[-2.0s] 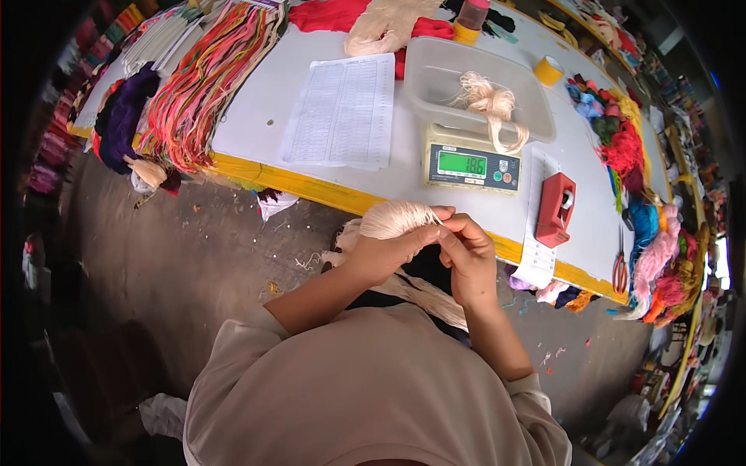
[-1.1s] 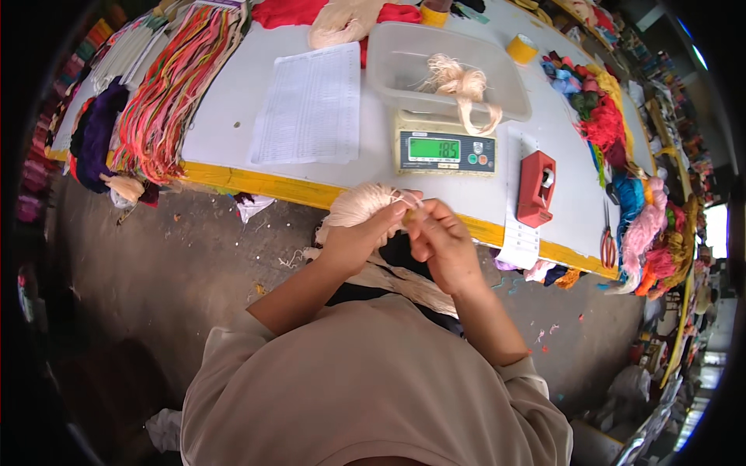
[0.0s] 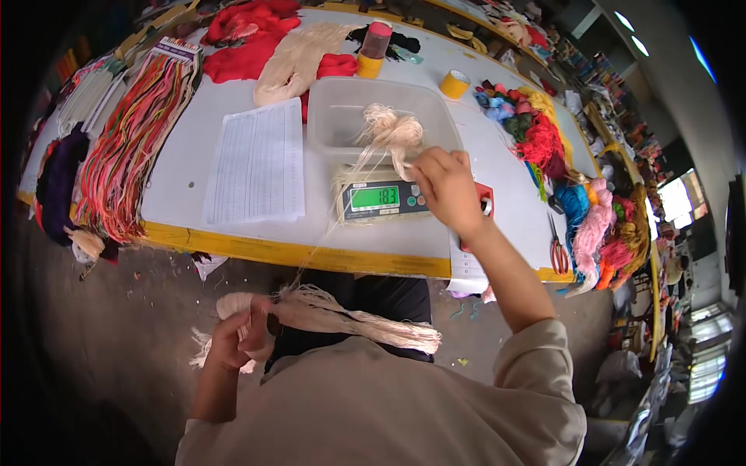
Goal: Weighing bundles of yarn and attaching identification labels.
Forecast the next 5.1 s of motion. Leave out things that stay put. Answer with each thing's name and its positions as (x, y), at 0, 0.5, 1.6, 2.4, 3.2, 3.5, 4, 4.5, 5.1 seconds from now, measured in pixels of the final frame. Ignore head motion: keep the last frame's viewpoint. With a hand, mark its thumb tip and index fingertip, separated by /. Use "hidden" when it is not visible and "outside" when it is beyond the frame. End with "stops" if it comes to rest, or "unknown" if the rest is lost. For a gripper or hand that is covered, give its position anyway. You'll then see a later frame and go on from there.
large cream yarn hank: (237, 308) (266, 300) (181, 240) (311, 289) (327, 283) (349, 297) (328, 284) (321, 303) (324, 291)
small cream yarn bundle: (394, 132) (396, 137) (353, 289) (403, 317) (409, 322) (413, 339) (392, 327) (389, 329) (385, 330)
small white label: hidden hidden hidden hidden (481, 284) (405, 325) (381, 275) (372, 279) (376, 303)
left hand: (244, 310)/(263, 299) (279, 319)/(315, 285) (201, 238)/(217, 205) (357, 299)/(353, 244) (371, 295)/(379, 258) (388, 315)/(399, 271) (371, 294)/(376, 240) (368, 299)/(374, 277) (365, 301)/(360, 295)
right hand: (418, 174)/(417, 164) (398, 208)/(398, 195) (452, 323)/(452, 333) (481, 271)/(488, 260) (481, 281)/(486, 278) (423, 323)/(418, 315) (378, 289)/(373, 265) (378, 292)/(378, 263) (379, 306)/(380, 295)

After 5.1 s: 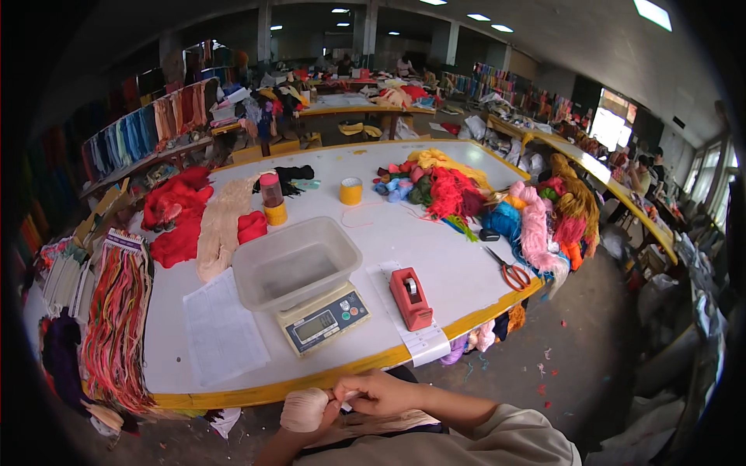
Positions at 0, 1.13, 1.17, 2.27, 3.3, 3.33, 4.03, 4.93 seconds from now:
large cream yarn hank: (304, 410) (198, 383) (189, 383) (211, 425) (191, 440) (196, 439) (282, 368) (294, 355)
small cream yarn bundle: (367, 422) (310, 387) (305, 391) (367, 431) stops
left hand: (340, 406)/(335, 404) (206, 373)/(208, 377) (195, 376)/(201, 380) (236, 417)/(232, 400) (182, 422)/(193, 411) (181, 415)/(194, 408) (281, 353)/(299, 340) (314, 354)/(324, 346)
right hand: (347, 406)/(342, 398) (393, 384)/(391, 377) (402, 380)/(401, 377) (401, 419)/(396, 396) (395, 422)/(391, 404) (389, 421)/(384, 403) (311, 359)/(309, 359) (323, 359)/(324, 363)

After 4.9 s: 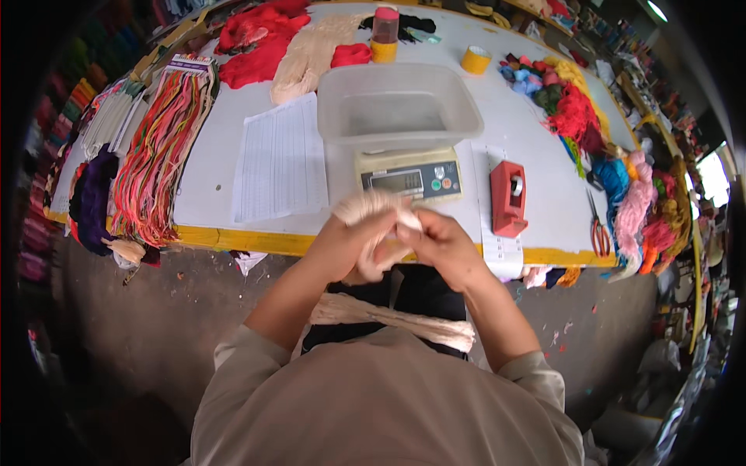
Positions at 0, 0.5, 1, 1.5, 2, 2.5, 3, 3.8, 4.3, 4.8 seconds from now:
large cream yarn hank: (365, 212) (174, 243) (186, 238) (272, 229) (264, 231) (344, 240) (349, 239) (291, 268) (286, 336) (288, 283)
small cream yarn bundle: hidden (450, 284) (543, 241) (436, 20) (390, 110) stops
thin cream yarn strands: hidden hidden hidden hidden hidden hidden (392, 230) (375, 281) (354, 216) (337, 160)
left hand: (391, 220)/(406, 213) (129, 217)/(130, 217) (206, 199)/(211, 179) (302, 204)/(305, 202) (291, 204)/(298, 206) (376, 230)/(392, 220) (372, 223)/(399, 216) (315, 293)/(325, 305) (273, 361)/(273, 369) (297, 300)/(334, 283)
right hand: (400, 231)/(398, 235) (547, 280)/(546, 288) (663, 209)/(646, 181) unknown

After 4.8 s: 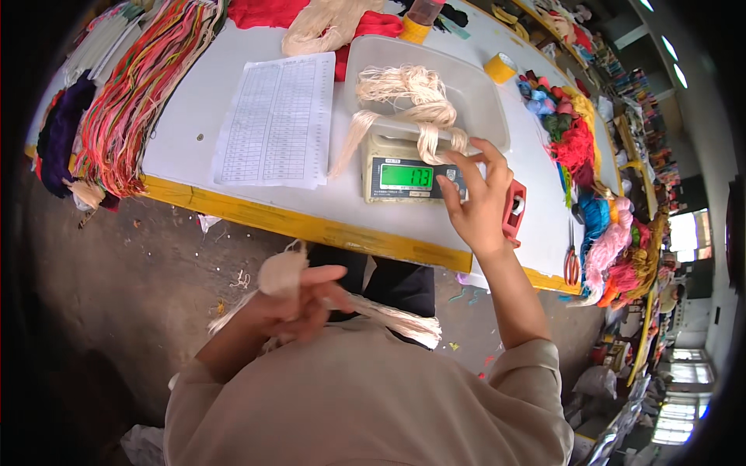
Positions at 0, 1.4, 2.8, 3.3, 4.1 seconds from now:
large cream yarn hank: (282, 275) (367, 274) (360, 260) (258, 225) (331, 227)
small cream yarn bundle: (417, 96) (381, 171) (393, 162) (396, 259) (362, 305)
thin cream yarn strands: (353, 137) (333, 197) (331, 200) hidden hidden
small white label: hidden (475, 274) (414, 265) hidden hidden
left hand: (292, 298)/(335, 282) (408, 285)/(424, 261) (405, 270)/(406, 270) (289, 242)/(294, 245) (382, 270)/(410, 202)
right hand: (445, 180)/(451, 157) (477, 284)/(485, 283) (411, 271)/(419, 260) (482, 288)/(480, 279) (361, 264)/(365, 241)

